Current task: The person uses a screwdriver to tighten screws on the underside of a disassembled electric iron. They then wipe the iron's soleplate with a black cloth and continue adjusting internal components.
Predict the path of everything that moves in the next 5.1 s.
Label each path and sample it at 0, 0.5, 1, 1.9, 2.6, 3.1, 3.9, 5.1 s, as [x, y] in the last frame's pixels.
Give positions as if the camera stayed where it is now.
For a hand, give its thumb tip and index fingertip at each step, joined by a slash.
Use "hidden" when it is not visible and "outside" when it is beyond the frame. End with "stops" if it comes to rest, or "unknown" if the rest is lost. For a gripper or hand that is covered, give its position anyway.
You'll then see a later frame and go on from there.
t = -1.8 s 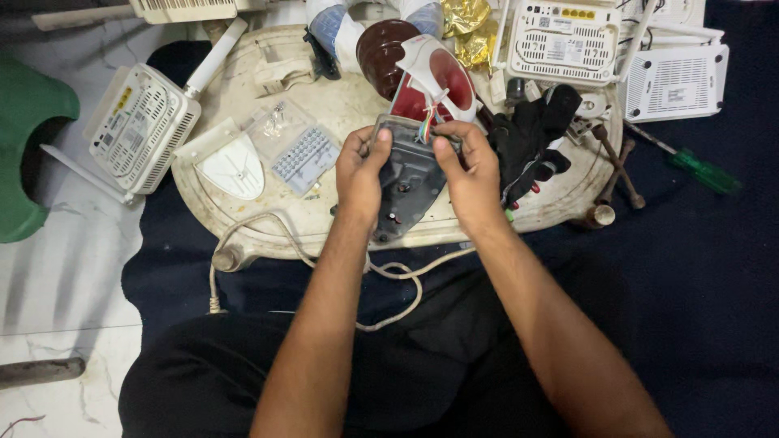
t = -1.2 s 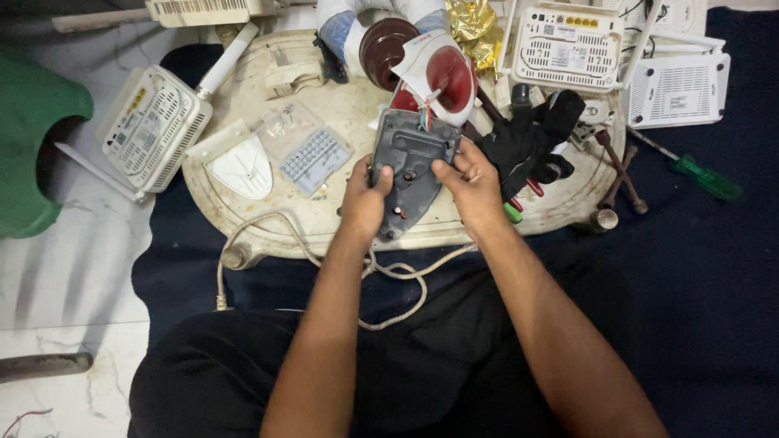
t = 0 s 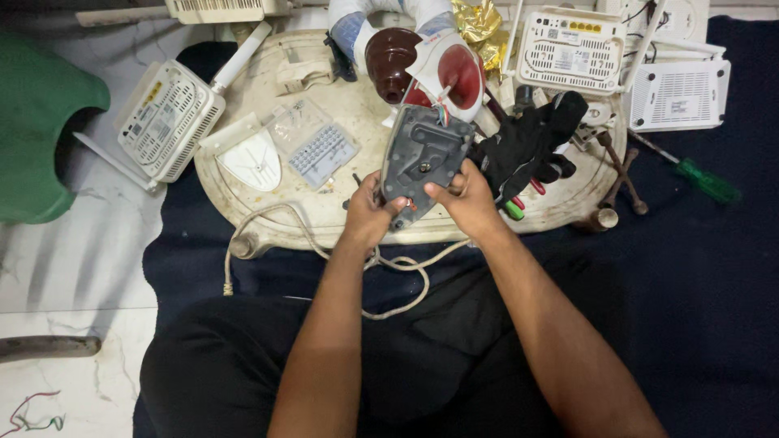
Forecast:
grey iron base with soleplate: [422, 163] [424, 163] [422, 164] [418, 202] [423, 202] [423, 202] [413, 201] [412, 203]
red and white iron housing: [447, 74] [446, 74] [445, 75] [442, 97] stops
left hand: [406, 201]/[393, 171] [407, 202]/[395, 170] [399, 184]/[387, 165] [405, 179]/[396, 173] [420, 186]/[397, 166] [413, 190]/[403, 192] [401, 185]/[383, 180] [401, 189]/[385, 176]
right hand: [427, 188]/[436, 162] [427, 193]/[438, 165] [431, 181]/[433, 162] [453, 164]/[444, 162] [455, 158]/[448, 161] [457, 155]/[450, 163] [448, 172]/[442, 167] [445, 174]/[440, 166]

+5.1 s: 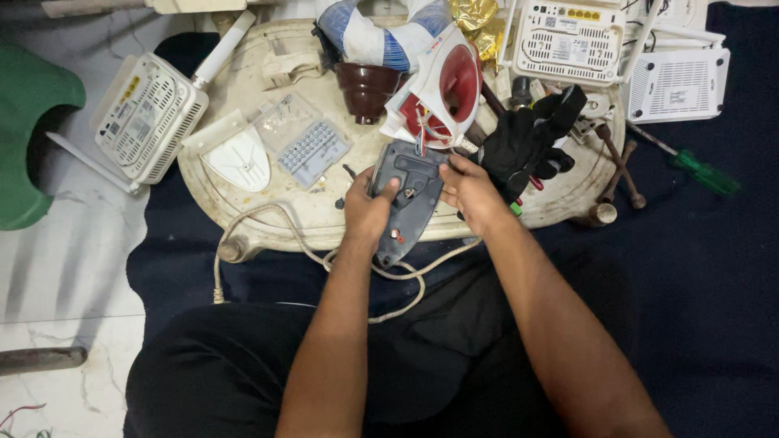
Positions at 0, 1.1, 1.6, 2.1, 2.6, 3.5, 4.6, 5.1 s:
grey iron base with soleplate: [408, 197] [413, 197] [415, 198] [413, 196] [413, 195] [423, 186] [422, 166] [420, 161]
red and white iron housing: [441, 89] [444, 89] [442, 91] [445, 89] [445, 86] [448, 78] [466, 57] [466, 57]
left hand: [395, 183]/[379, 169] [427, 212]/[385, 157] [428, 214]/[391, 155] [407, 213]/[383, 168] [416, 225]/[380, 165] [427, 213]/[386, 155] [341, 200]/[341, 174] [320, 198]/[320, 185]
right hand: [441, 167]/[436, 157] [445, 163]/[447, 160] [447, 158]/[441, 170] [453, 154]/[442, 155] [445, 157]/[444, 149] [437, 160]/[448, 143] [450, 143]/[467, 125] [398, 176]/[400, 164]

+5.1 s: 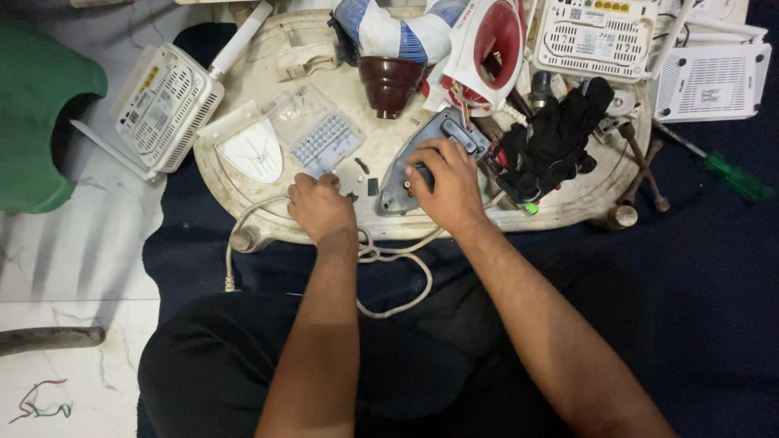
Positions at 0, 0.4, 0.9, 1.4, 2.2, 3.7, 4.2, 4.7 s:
small screw: hidden [396, 179] [390, 181] [383, 200] hidden hidden hidden hidden
left hand: [333, 193]/[333, 179] [394, 183]/[397, 175] [391, 186]/[388, 178] [379, 207]/[374, 183] [389, 210]/[386, 190] [396, 211]/[385, 186] [402, 217]/[384, 186] [404, 217]/[382, 177]
right hand: [411, 173]/[413, 161] [399, 186]/[394, 167] [399, 187]/[397, 176] [399, 205]/[391, 200] [398, 209]/[384, 203] [396, 212]/[389, 207] [497, 168]/[507, 155] [487, 170]/[484, 161]

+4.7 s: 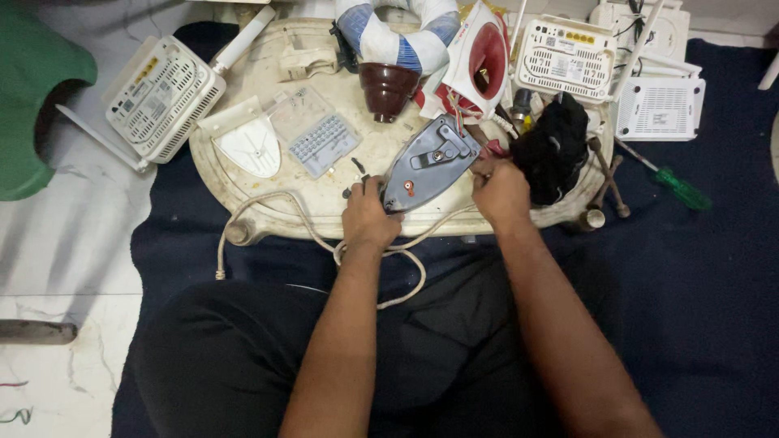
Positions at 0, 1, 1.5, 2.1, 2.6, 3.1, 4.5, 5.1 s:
small black screwdriver with green cap: hidden [473, 174] [414, 205] [414, 181] [406, 185] [398, 190] stops
left hand: [401, 220]/[381, 181] [411, 220]/[389, 168] [388, 208]/[387, 171] [398, 221]/[386, 178] [398, 210]/[385, 180] stops
right hand: [477, 177]/[475, 169] [468, 181]/[481, 175] [402, 213]/[408, 187] [413, 183]/[412, 157] [405, 188]/[403, 163] [397, 193]/[390, 168] [402, 182]/[393, 160] [397, 184]/[393, 167]

